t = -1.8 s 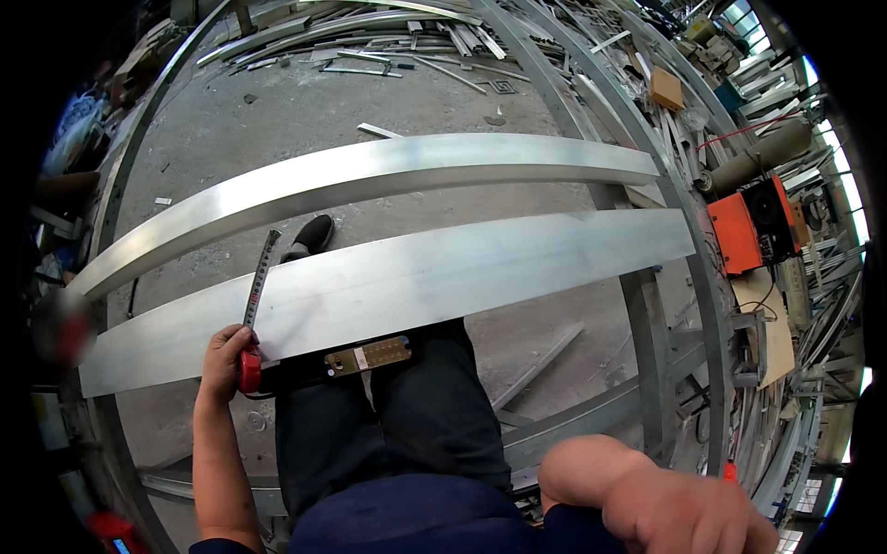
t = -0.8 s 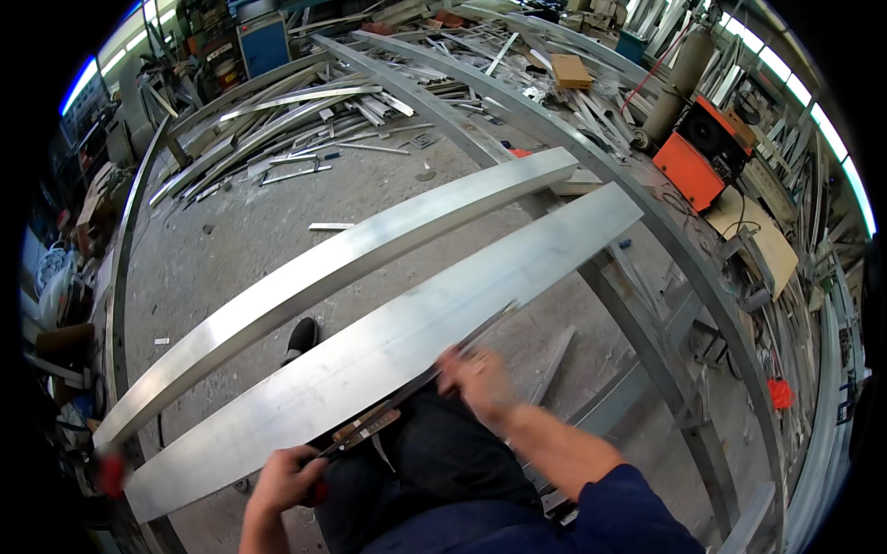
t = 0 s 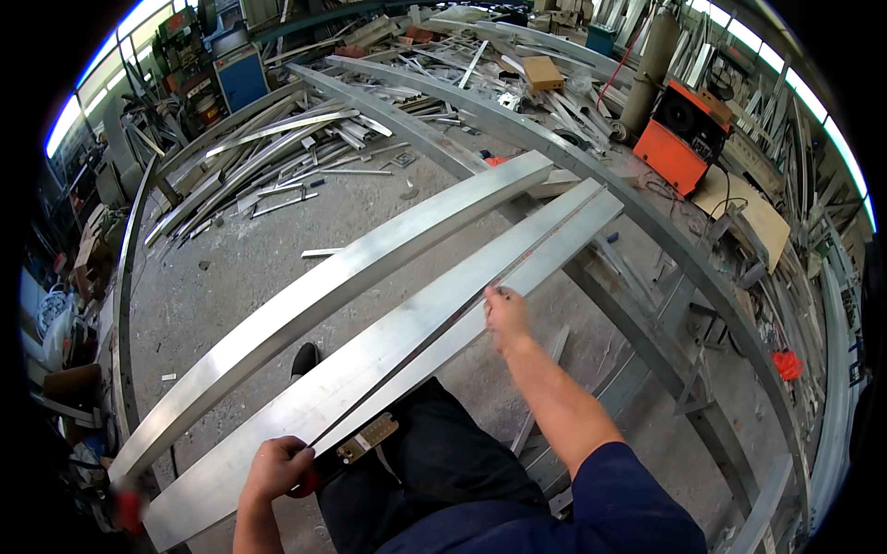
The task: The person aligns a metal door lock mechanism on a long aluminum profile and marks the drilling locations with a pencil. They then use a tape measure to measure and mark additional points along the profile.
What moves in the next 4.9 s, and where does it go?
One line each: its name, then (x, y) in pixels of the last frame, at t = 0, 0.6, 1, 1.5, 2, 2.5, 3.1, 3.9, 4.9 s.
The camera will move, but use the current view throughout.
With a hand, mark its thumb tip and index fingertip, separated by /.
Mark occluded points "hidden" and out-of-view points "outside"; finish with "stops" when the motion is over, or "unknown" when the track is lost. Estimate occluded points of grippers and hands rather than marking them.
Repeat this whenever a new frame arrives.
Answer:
red tape measure: (301, 481) (273, 480) (275, 471) (274, 460) (257, 467) (263, 475) stops
pencil: (500, 291) (519, 266) (522, 264) (524, 269) (455, 295) (447, 299) (445, 293) (405, 216) (411, 209)
left hand: (309, 454)/(306, 455) (277, 450)/(277, 452) (279, 442)/(279, 444) (283, 430)/(278, 439) (261, 439)/(258, 448) (263, 445)/(262, 456) stops
right hand: (486, 286)/(485, 299) (507, 258)/(506, 268) (507, 258)/(507, 266) (517, 264)/(523, 263) (441, 311)/(438, 292) (438, 313)/(432, 300) (436, 308)/(429, 296) (395, 220)/(396, 221) (399, 217)/(401, 217)

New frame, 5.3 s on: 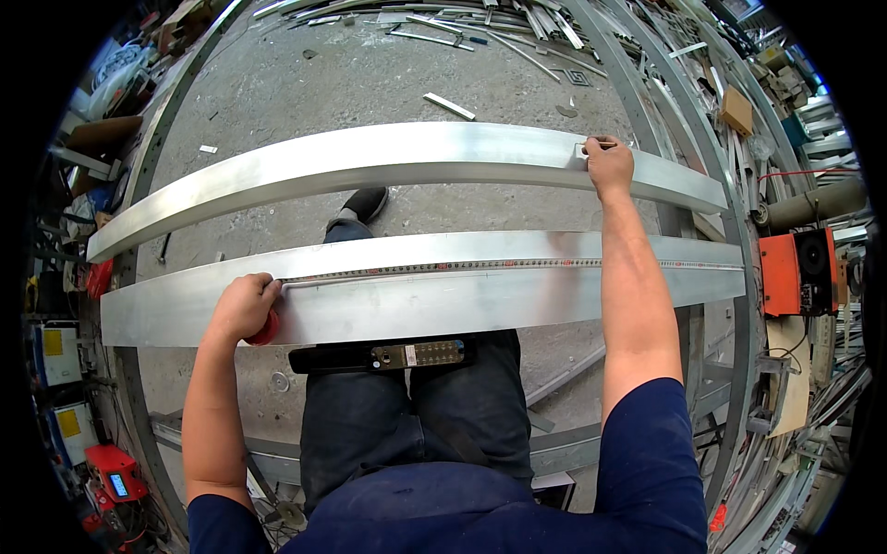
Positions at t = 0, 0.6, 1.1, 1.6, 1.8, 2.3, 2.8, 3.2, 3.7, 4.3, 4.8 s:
pencil: (603, 145) (604, 146) (550, 131) (493, 130) (497, 133) (506, 129) (503, 133) (512, 131) (511, 131) (600, 146) (612, 147)
right hand: (588, 140)/(586, 141) (592, 140)/(589, 140) (537, 126)/(533, 129) (481, 128)/(482, 128) (482, 130)/(483, 133) (492, 126)/(492, 127) (492, 131)/(493, 133) (499, 129)/(499, 130) (499, 130)/(498, 131) (588, 136)/(584, 138) (592, 140)/(589, 141)

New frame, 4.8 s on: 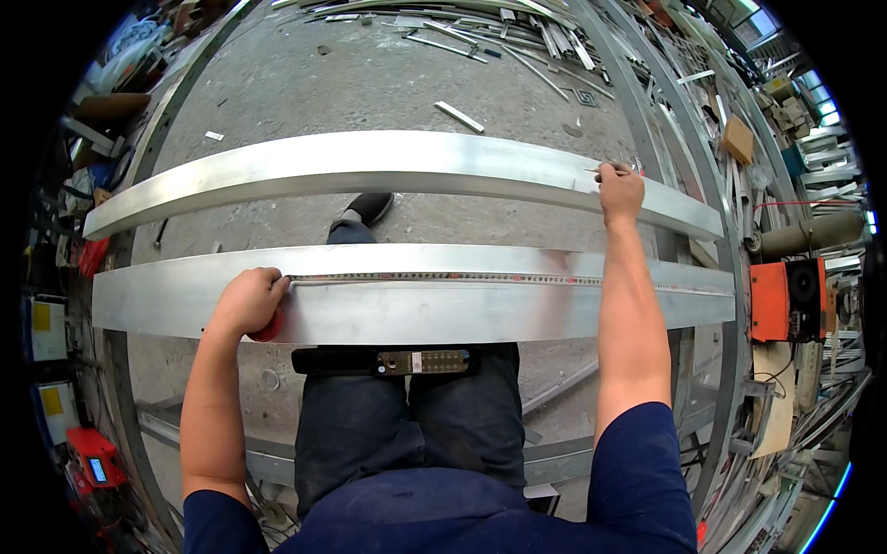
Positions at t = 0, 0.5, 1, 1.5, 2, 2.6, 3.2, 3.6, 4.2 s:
pencil: (618, 172) (557, 251) (553, 274) (550, 273) (563, 217) (521, 158) (529, 160) (525, 157) (559, 177)
right hand: (600, 163)/(596, 164) (547, 252)/(547, 240) (536, 280)/(541, 263) (536, 279)/(540, 263) (559, 212)/(550, 206) (509, 154)/(508, 157) (515, 157)/(514, 160) (516, 152)/(515, 157) (539, 171)/(530, 175)

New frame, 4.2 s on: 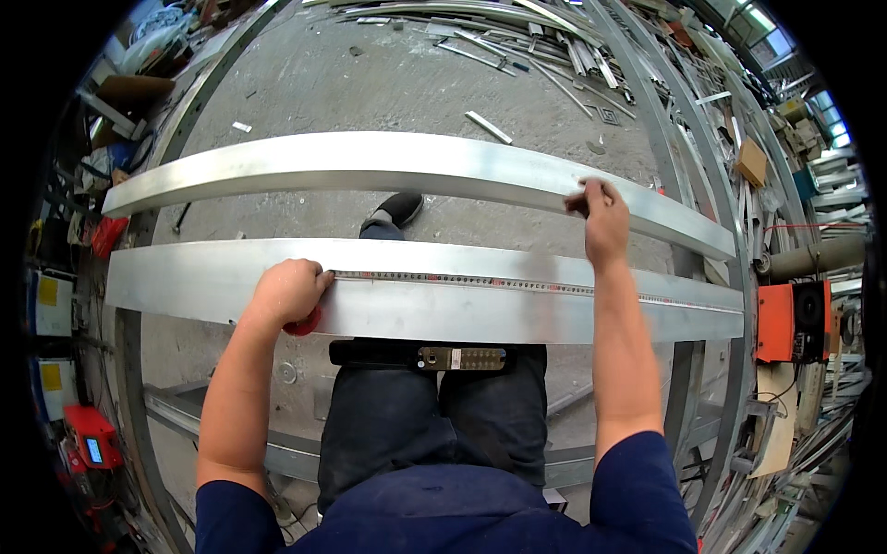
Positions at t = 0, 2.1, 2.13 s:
red tape measure: (302, 319) (299, 407) (299, 411)
pencil: (596, 193) (454, 337) (450, 336)
black and brass door lock mechanism: (419, 356) (410, 376) (409, 376)
left hand: (328, 276)/(313, 287) (326, 383)/(331, 370) (325, 387)/(329, 374)
right hand: (579, 186)/(570, 189) (448, 383)/(447, 356) (447, 382)/(444, 357)

